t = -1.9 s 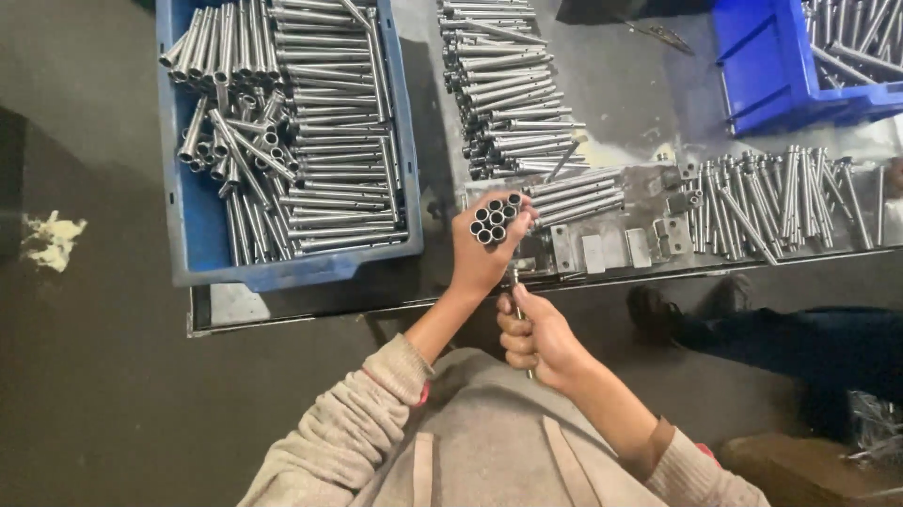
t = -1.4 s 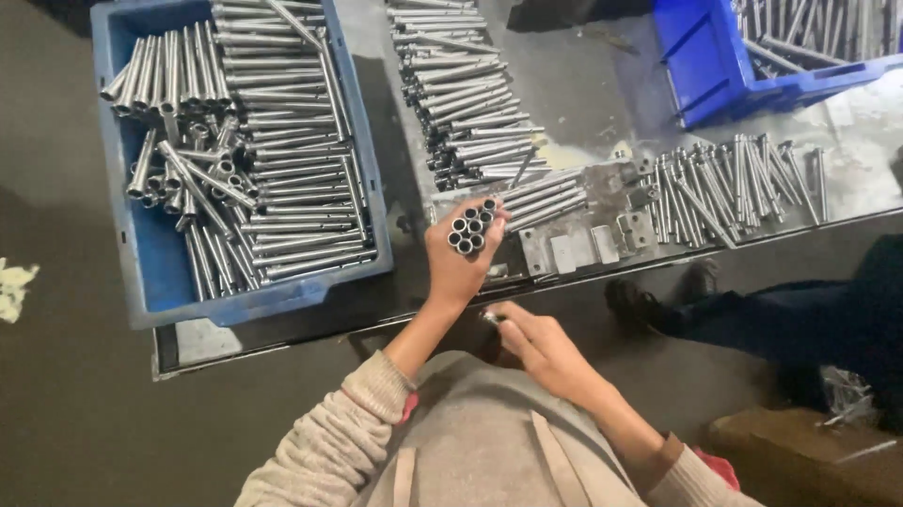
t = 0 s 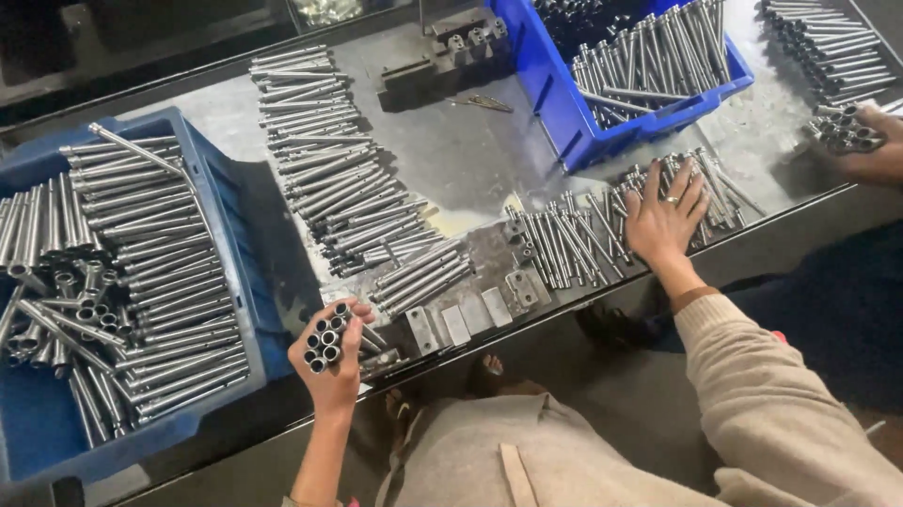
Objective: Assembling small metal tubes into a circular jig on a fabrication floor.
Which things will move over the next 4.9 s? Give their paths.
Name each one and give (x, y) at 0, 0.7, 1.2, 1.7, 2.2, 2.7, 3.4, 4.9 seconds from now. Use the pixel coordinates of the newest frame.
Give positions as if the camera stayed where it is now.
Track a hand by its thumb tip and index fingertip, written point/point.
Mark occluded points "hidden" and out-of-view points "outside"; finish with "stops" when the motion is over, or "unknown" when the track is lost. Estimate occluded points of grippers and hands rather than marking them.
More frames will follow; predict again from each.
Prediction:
bundle of steel tubes: (327, 339) (340, 340) (323, 334) (325, 331) (328, 331) (325, 331) (326, 331) (341, 328)
steel tube: hidden hidden (390, 400) (388, 404) (413, 398) (397, 394) (510, 340) hidden
loose pile of steel tubes: (677, 201) (697, 194) stops
left hand: (354, 318)/(357, 303) (372, 323)/(367, 312) (351, 314)/(347, 313) (353, 313)/(351, 313) (356, 312)/(355, 316) (353, 314)/(352, 310) (359, 310)/(364, 309) (375, 317)/(371, 317)
right hand: (631, 193)/(660, 162) (478, 274)/(473, 248) (389, 387)/(375, 411) (385, 385)/(374, 414) (409, 371)/(402, 400) (410, 399)/(389, 388) (478, 353)/(475, 347) (401, 362)/(395, 390)

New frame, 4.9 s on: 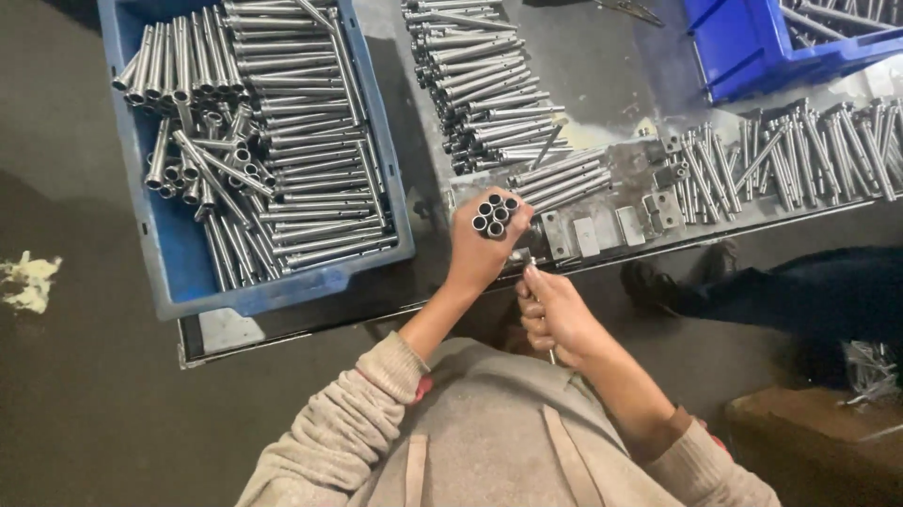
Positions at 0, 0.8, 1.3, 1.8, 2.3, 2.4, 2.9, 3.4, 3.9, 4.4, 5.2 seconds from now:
bundle of steel tubes: (495, 215) (494, 213) (494, 225) (497, 228) (483, 217) (483, 216) (483, 214) (482, 217) (483, 215) (481, 216) (477, 222)
steel tube: (540, 310) (607, 241) hidden hidden hidden hidden hidden hidden hidden hidden hidden
steel tube: hidden hidden hidden (534, 207) (509, 303) (513, 297) (511, 302) (528, 295) (594, 230) (616, 265) hidden
left hand: (535, 208)/(527, 210) (528, 198)/(531, 202) (532, 203)/(531, 201) (546, 223)/(542, 191) (522, 205)/(527, 187) (524, 205)/(527, 182) (519, 201)/(523, 178) (515, 200)/(517, 175) (515, 193)/(516, 176) (509, 192)/(510, 174) (514, 202)/(522, 192)
right hand: (529, 266)/(519, 291) (577, 246)/(580, 244) (678, 210)/(667, 211) (533, 216)/(524, 214) (506, 290)/(491, 311) (512, 285)/(497, 305) (508, 287)/(497, 311) (524, 299)/(521, 315) (569, 238)/(569, 233) (582, 279)/(582, 274) (576, 228)/(557, 247)

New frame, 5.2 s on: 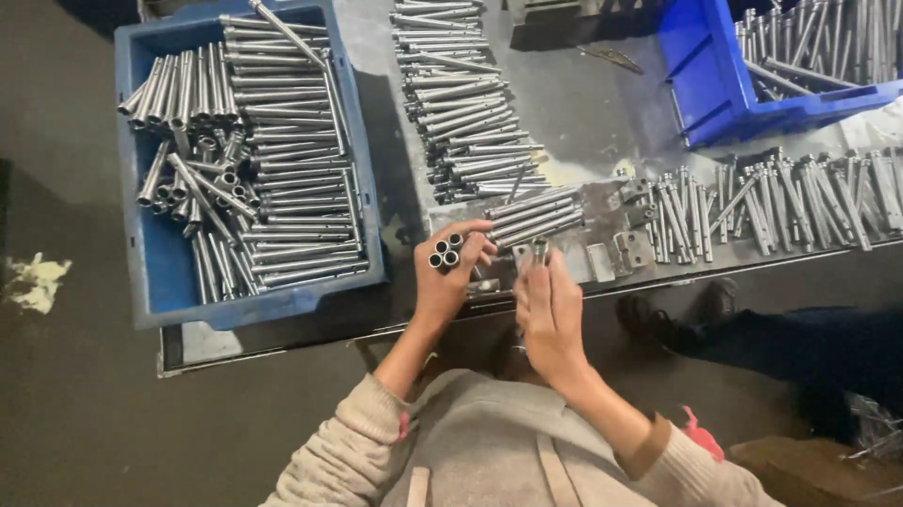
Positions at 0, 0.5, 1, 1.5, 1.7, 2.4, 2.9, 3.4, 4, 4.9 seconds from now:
steel tube: (533, 289) (483, 344) (505, 335) (505, 341) (479, 357) (574, 265) hidden hidden hidden hidden
steel tube: hidden hidden hidden hidden hidden hidden hidden (491, 248) (479, 331) (569, 261)
right hand: (540, 263)/(523, 280) (478, 309)/(463, 333) (502, 306)/(488, 327) (499, 301)/(491, 327) (472, 362)/(488, 371) (548, 269)/(546, 269) (669, 242)/(665, 239) (486, 259)/(488, 257) (476, 317)/(463, 340) (540, 264)/(539, 259)

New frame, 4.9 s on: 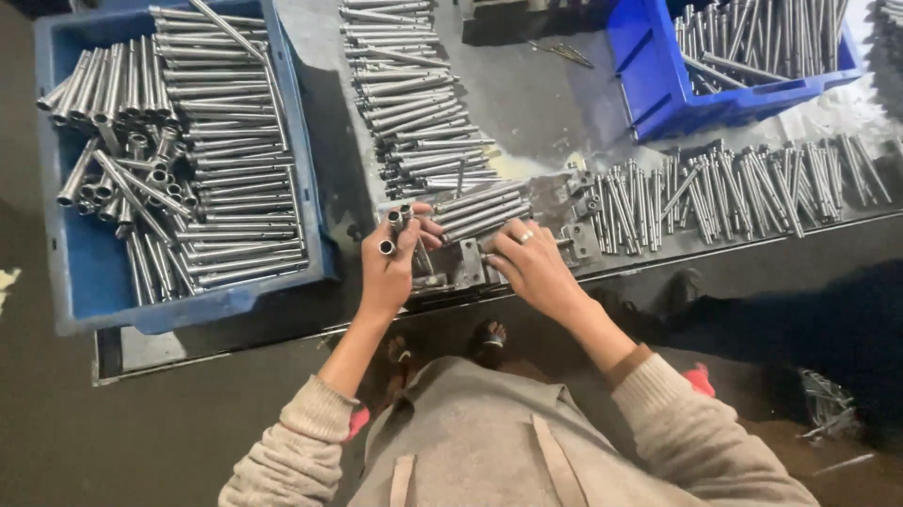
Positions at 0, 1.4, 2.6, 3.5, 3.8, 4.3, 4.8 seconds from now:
steel tube: hidden hidden hidden (431, 318) (429, 338) (444, 324) (531, 260)
left hand: (412, 219)/(428, 211) (400, 235)/(427, 218) (377, 235)/(419, 211) (371, 236)/(421, 209) (382, 235)/(432, 222) (379, 236)/(429, 227) (387, 233)/(434, 229)
right hand: (491, 258)/(490, 253) (427, 311)/(415, 333) (498, 310)/(503, 304) (433, 309)/(416, 331) (424, 307)/(416, 333) (438, 307)/(432, 333) (516, 265)/(507, 250)

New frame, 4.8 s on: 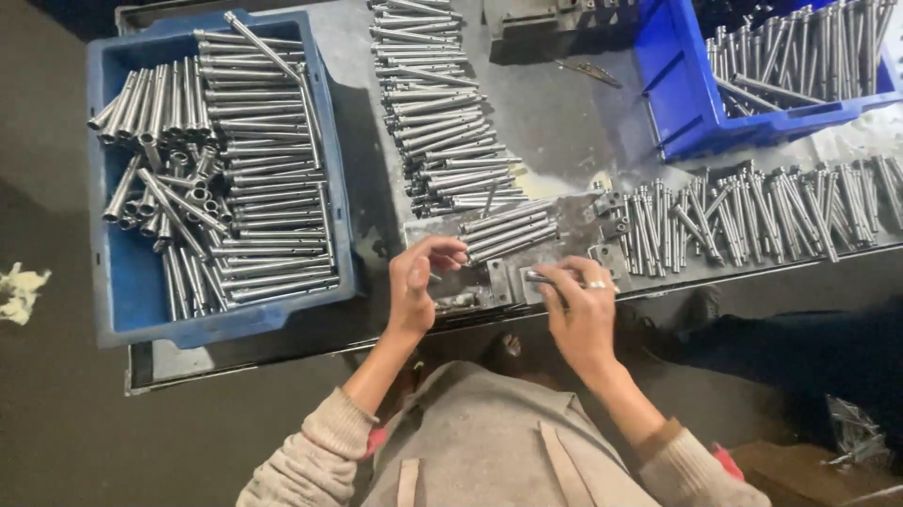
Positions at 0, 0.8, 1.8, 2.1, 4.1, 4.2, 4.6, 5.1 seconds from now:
large bundle of steel tubes: hidden hidden hidden hidden (256, 160) (256, 160) (264, 175) (252, 180)
right hand: (546, 285)/(538, 269) (629, 234)/(653, 199) (452, 320)/(442, 346) (447, 323)/(440, 350) (264, 213)/(232, 113) (261, 217)/(232, 117) (268, 222)/(258, 156) (269, 209)/(257, 168)

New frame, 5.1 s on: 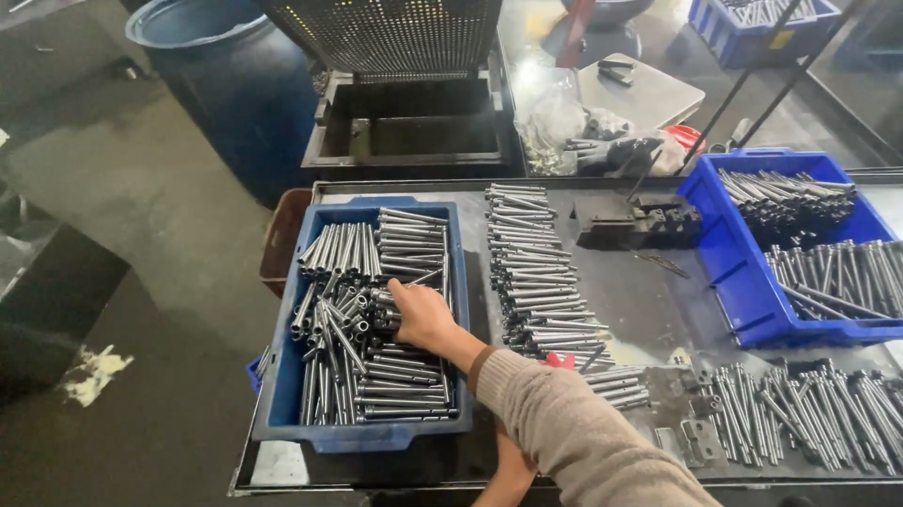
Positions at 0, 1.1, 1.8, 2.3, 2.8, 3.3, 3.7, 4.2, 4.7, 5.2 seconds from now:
large bundle of steel tubes: (391, 313) (549, 408) (566, 403) (538, 393) (542, 396) (534, 398) (534, 399) (526, 392) stops
steel tube: hidden hidden (591, 406) outside (556, 504) (619, 410) hidden hidden hidden hidden
steel tube: hidden hidden hidden (596, 427) (596, 427) (596, 427) (596, 427) (613, 424) (625, 443) (564, 500)
left hand: (532, 483)/(526, 500) (577, 447)/(553, 376) (586, 435)/(571, 357) (570, 421)/(549, 355) (569, 423)/(551, 364) (564, 419)/(541, 365) (564, 412)/(542, 371) (560, 407)/(537, 369) stops
right hand: (397, 338)/(397, 304) (548, 458)/(552, 376) (583, 426)/(574, 405) (559, 484)/(539, 498) (551, 474)/(539, 496) (612, 428)/(608, 434) (559, 297)/(550, 281) (638, 418)/(639, 411) (577, 472)/(590, 422) (567, 498)/outside

